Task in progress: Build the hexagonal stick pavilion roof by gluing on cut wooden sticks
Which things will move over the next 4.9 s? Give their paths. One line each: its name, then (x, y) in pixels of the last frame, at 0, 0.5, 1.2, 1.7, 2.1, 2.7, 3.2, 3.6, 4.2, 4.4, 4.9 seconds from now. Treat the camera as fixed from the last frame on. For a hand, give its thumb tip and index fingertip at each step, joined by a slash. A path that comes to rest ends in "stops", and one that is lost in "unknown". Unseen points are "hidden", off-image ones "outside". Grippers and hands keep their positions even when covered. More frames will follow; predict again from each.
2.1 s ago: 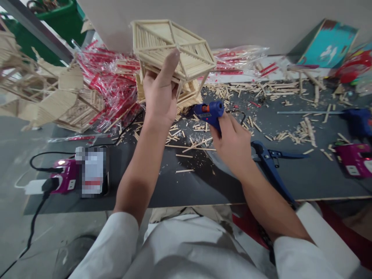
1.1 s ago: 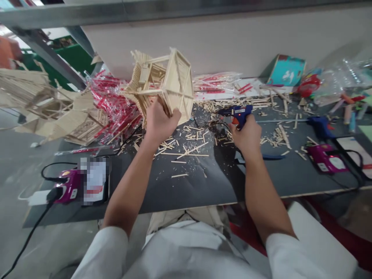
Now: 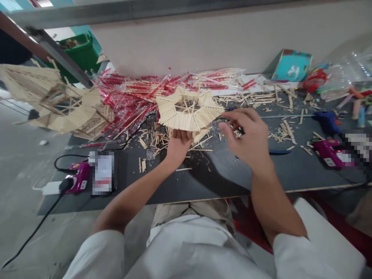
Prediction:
left hand: (184, 136)/(187, 135) (185, 139)/(189, 139) (183, 138)/(187, 137) (183, 142)/(186, 137) (193, 145)/(192, 138) (186, 140)/(184, 140) (183, 140)/(185, 140) (182, 140)/(183, 138) (182, 140)/(183, 136) (182, 140)/(181, 140) (180, 139)/(180, 138)
right hand: (223, 123)/(222, 114) (192, 135)/(188, 130) (292, 145)/(301, 144) unknown

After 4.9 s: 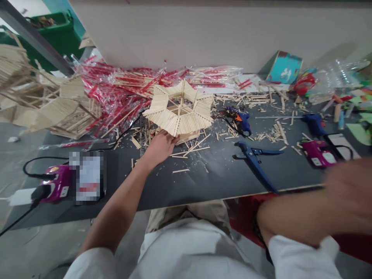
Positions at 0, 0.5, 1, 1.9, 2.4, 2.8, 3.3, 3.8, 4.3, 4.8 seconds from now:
blue hot glue gun with orange trigger: (241, 121) (241, 121) (240, 116) (246, 107) (249, 103) (248, 103) (249, 80) (229, 82) (225, 84) (226, 82)
left hand: (177, 140)/(177, 139) (178, 139)/(177, 138) (184, 143)/(177, 147) (209, 127)/(204, 124) (209, 128)/(206, 126) (208, 128)/(208, 123) (207, 128)/(207, 126) stops

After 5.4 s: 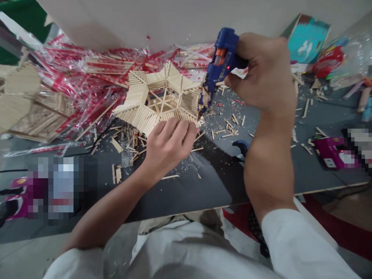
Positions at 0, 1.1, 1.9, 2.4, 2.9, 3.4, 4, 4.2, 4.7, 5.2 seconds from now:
blue hot glue gun with orange trigger: (221, 61) (219, 60) (216, 59) (216, 58) (243, 72) (241, 110) stops
left hand: (194, 129)/(194, 129) (194, 130)/(191, 134) (192, 129)/(190, 134) (192, 128)/(190, 133) (188, 130)/(186, 132) (184, 135)/(183, 134) (196, 127)/(186, 140) (195, 126)/(187, 139) (193, 127)/(187, 139) (194, 129)/(186, 142)
right hand: (231, 82)/(230, 72) (227, 78)/(221, 72) (224, 76)/(216, 67) (223, 75)/(217, 67) (243, 92)/(248, 86) (223, 96)/(226, 88) (197, 125)/(191, 108) (197, 123)/(192, 108) (189, 115)/(191, 103) (192, 80)/(196, 90)

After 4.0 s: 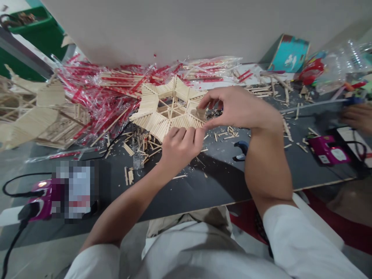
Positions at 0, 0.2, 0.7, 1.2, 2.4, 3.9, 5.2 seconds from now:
left hand: (204, 129)/(195, 141) (202, 128)/(196, 140) (201, 129)/(196, 140) (201, 132)/(194, 143) (170, 123)/(158, 129) (160, 121)/(156, 124) (161, 122)/(157, 124)
right hand: (203, 128)/(198, 114) (203, 127)/(199, 114) (197, 119)/(198, 109) (200, 91)/(202, 99) (231, 72)/(237, 78) (199, 117)/(197, 118) (201, 120)/(202, 122)

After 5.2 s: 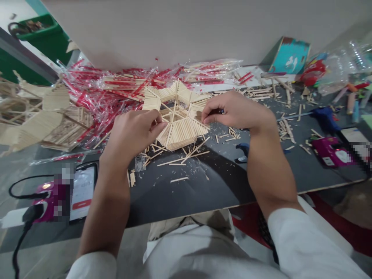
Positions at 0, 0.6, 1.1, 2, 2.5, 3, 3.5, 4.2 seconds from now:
right hand: (202, 122)/(203, 124) (245, 101)/(248, 110) (208, 131)/(204, 128) (317, 30)/(239, 71) (205, 123)/(206, 121) (209, 117)/(210, 115) (204, 124)/(207, 125) (206, 127)/(210, 126)

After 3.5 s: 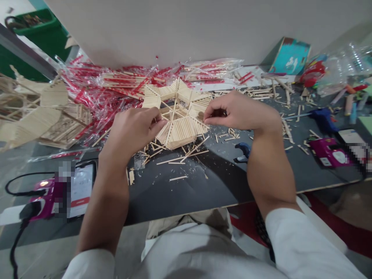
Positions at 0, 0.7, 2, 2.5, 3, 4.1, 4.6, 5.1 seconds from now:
left hand: (163, 122)/(158, 125) (162, 123)/(158, 125) (162, 122)/(157, 125) (162, 121)/(158, 125) (141, 115)/(140, 115) (171, 121)/(168, 117) (171, 121)/(169, 119) (171, 119)/(170, 121)
right hand: (204, 123)/(207, 124) (206, 126)/(210, 126) (200, 122)/(203, 124) (202, 101)/(208, 105) (252, 92)/(249, 101) (189, 111)/(185, 115) (188, 110)/(186, 116) (185, 109)/(188, 116)

